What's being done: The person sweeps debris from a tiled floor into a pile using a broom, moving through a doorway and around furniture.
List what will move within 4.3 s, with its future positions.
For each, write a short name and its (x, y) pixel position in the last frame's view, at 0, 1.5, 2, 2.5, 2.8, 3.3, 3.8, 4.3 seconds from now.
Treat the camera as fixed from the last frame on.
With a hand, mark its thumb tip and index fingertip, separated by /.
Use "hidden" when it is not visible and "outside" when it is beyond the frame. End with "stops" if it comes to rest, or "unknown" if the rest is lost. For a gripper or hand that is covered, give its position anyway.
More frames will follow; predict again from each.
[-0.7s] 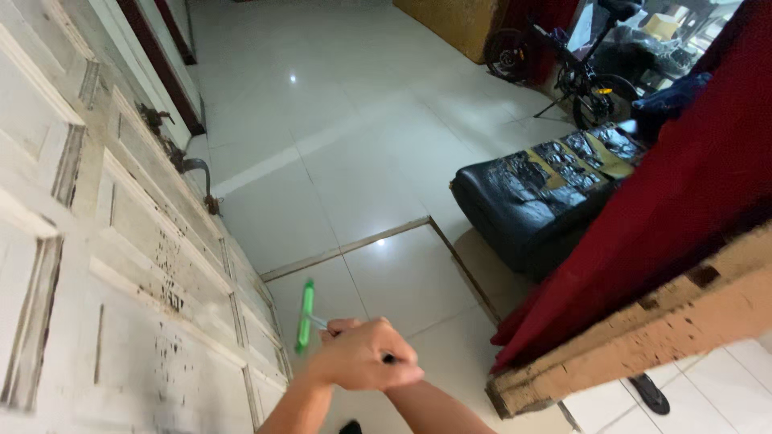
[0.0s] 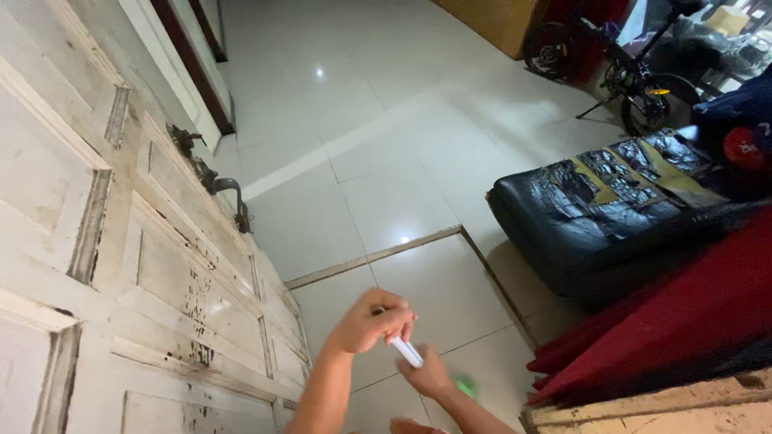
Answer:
green broom with white handle: (458, 383) (358, 257) (534, 350) outside outside outside outside outside
left hand: (409, 317)/(396, 336) (399, 219)/(385, 227) (489, 314)/(471, 307) (571, 347)/(546, 350) outside outside outside outside
right hand: (399, 364)/(408, 356) (351, 243)/(348, 240) (473, 331)/(481, 335) (512, 398)/(514, 403) outside outside outside outside

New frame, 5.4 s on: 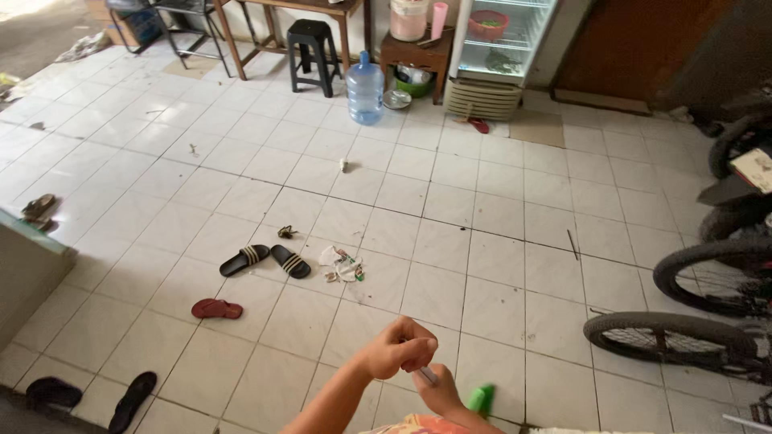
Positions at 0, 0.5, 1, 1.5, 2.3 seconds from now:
green broom with white handle: (479, 400) (448, 266) (497, 261) (465, 169) (504, 158)
left hand: (435, 347)/(415, 368) (526, 312)/(499, 317) (485, 219)/(464, 235) (484, 168)/(463, 175) (620, 156)/(595, 163)
right hand: (417, 373)/(422, 377) (438, 307)/(449, 314) (448, 270)/(447, 267) (432, 218)/(436, 214) (494, 191)/(498, 190)

